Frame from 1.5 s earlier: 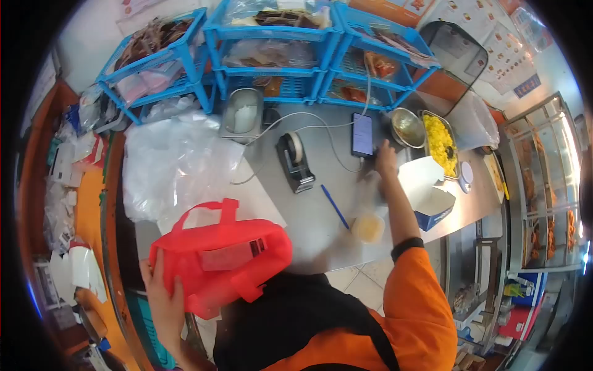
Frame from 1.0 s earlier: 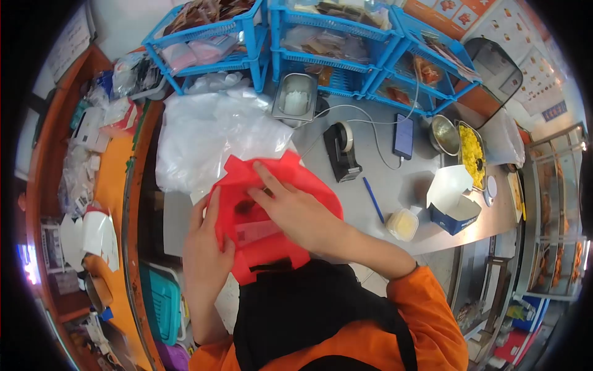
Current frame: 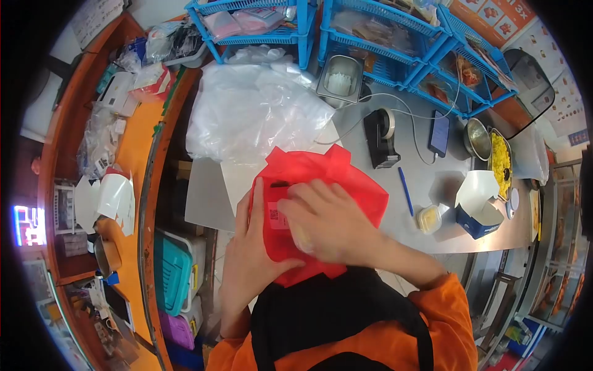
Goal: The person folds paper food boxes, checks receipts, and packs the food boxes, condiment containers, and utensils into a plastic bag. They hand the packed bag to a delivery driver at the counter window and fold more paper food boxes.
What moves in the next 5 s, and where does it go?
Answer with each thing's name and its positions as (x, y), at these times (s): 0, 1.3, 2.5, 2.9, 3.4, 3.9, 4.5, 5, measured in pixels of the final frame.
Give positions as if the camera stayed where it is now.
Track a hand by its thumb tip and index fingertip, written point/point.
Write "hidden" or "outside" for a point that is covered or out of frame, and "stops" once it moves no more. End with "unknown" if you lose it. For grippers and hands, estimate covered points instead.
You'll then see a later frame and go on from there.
red plastic bag: (320, 211) (305, 189) (303, 196) stops
small lidded condiment container: (302, 236) hidden hidden (275, 199) stops
wrapped black plastic utensils: hidden hidden (192, 22) (388, 118) (379, 161) (392, 226) (344, 99) (251, 84)
left hand: (300, 258)/(259, 177) (179, 84)/(177, 69) (185, 53)/(187, 29) (214, 144)/(200, 130) (167, 121)/(166, 111) (190, 19)/(190, 15) (136, 25)/(134, 27) (160, 101)/(155, 69)
right hand: (309, 235)/(299, 200) (277, 218)/(259, 185) (162, 77)/(204, 20) (349, 108)/(348, 102) (350, 172)/(359, 162) (378, 207)/(378, 210) (327, 100)/(333, 96) (247, 104)/(226, 64)

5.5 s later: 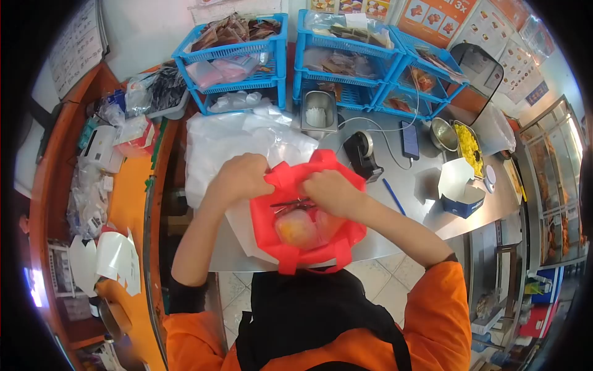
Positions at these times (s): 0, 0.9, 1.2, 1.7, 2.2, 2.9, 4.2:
red plastic bag: (308, 213) (326, 245) (330, 222) (327, 235) (330, 220) (335, 220) (304, 225)
left hand: (267, 190)/(265, 171) (348, 214)/(394, 162) (383, 197)/(384, 197) (333, 210)/(343, 215) (297, 228)/(285, 229) (347, 194)/(338, 214) (278, 241)/(289, 243)
right hand: (312, 197)/(312, 188) (420, 279)/(448, 263) (373, 222)/(387, 194) (365, 199)/(353, 176) (390, 208)/(381, 199) (362, 216)/(357, 205) (341, 225)/(312, 191)

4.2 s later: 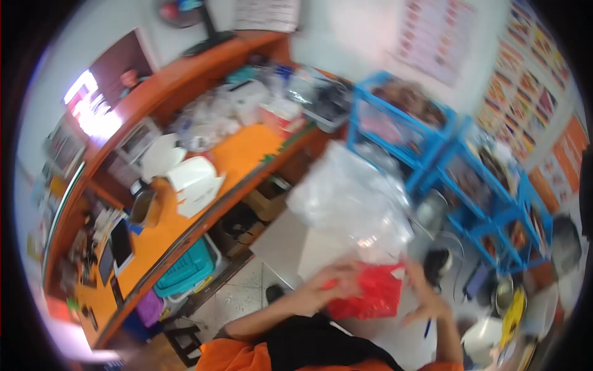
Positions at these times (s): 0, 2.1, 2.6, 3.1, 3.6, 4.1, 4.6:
red plastic bag: (368, 290) (143, 66) (137, 69) (132, 71) (125, 73) (125, 74) hidden
left hand: (348, 288)/(350, 294) (180, 279)/(173, 279) (147, 265)/(146, 262) (143, 262)/(142, 260) (142, 260)/(140, 259) unknown
right hand: (388, 309)/(389, 272) (148, 80)/(157, 63) (135, 70)/(150, 49) unknown

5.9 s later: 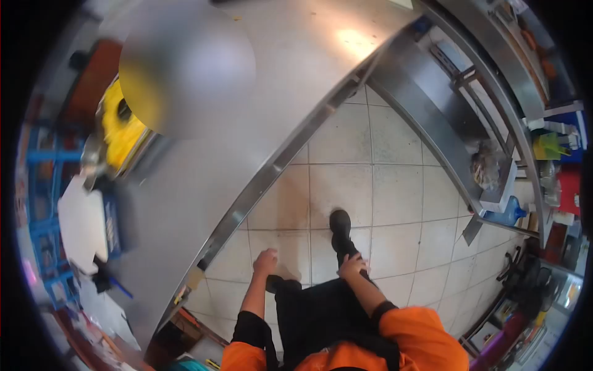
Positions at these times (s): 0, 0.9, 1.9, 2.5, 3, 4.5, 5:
red and white paper food box: hidden (267, 97) (233, 322) outside outside (99, 357) (106, 342)
left hand: (275, 254)/(274, 251) (263, 112)/(257, 114) (222, 340)/(210, 326) outside outside (113, 369)/(100, 350) (115, 357)/(103, 347)
right hand: (337, 268)/(348, 252) (338, 242)/(348, 236) (241, 318)/(221, 293) outside outside (104, 370)/(91, 352) (89, 259)/(89, 243)

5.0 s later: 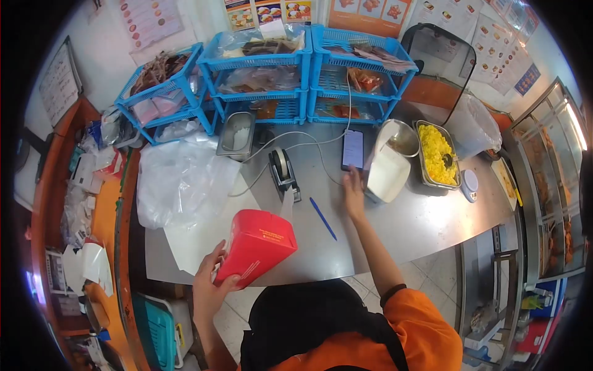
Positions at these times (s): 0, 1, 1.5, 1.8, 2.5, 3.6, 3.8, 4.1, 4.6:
red and white paper food box: (257, 246) (274, 217) (271, 239) (276, 235) (306, 237) (338, 287) (389, 251) (422, 236) (432, 240)
left hand: (239, 273)/(221, 244) (240, 251)/(229, 247) (235, 241)/(234, 242) (244, 240)/(246, 240) (290, 274)/(286, 262) (342, 281)/(344, 277) (383, 252)/(388, 237) (436, 256)/(434, 227) (424, 295)/(432, 287)
right hand: (344, 175)/(348, 166) (318, 175)/(312, 156) (368, 162)/(366, 151) (366, 163)/(364, 151) (304, 233)/(294, 226) (356, 289)/(361, 274) (387, 298)/(404, 287) (455, 299)/(464, 297) (464, 288)/(480, 260)

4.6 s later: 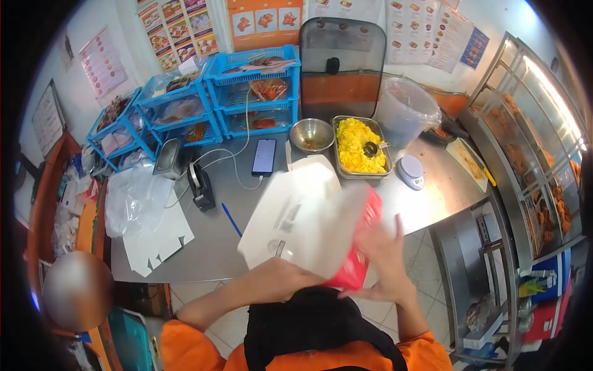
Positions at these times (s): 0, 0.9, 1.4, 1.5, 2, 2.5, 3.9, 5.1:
red and white paper food box: (315, 227) (232, 196) stops
red and white paper food box: (77, 273) (77, 273) (77, 278) (68, 262) (90, 273) (226, 362) (260, 357) (284, 364)
left hand: (299, 289)/(312, 280) (127, 272)/(120, 262) (87, 277)/(77, 271) (74, 279)/(67, 278) (68, 283)/(74, 256) (218, 367)/(229, 352) (255, 350)/(266, 347) (269, 362)/(287, 353)
right hand: (342, 281)/(352, 240) (217, 230)/(211, 208) (128, 240)/(122, 225) (107, 247)/(102, 230) (103, 270)/(111, 237) (233, 347)/(236, 338) (283, 349)/(289, 345) (323, 364)/(312, 335)

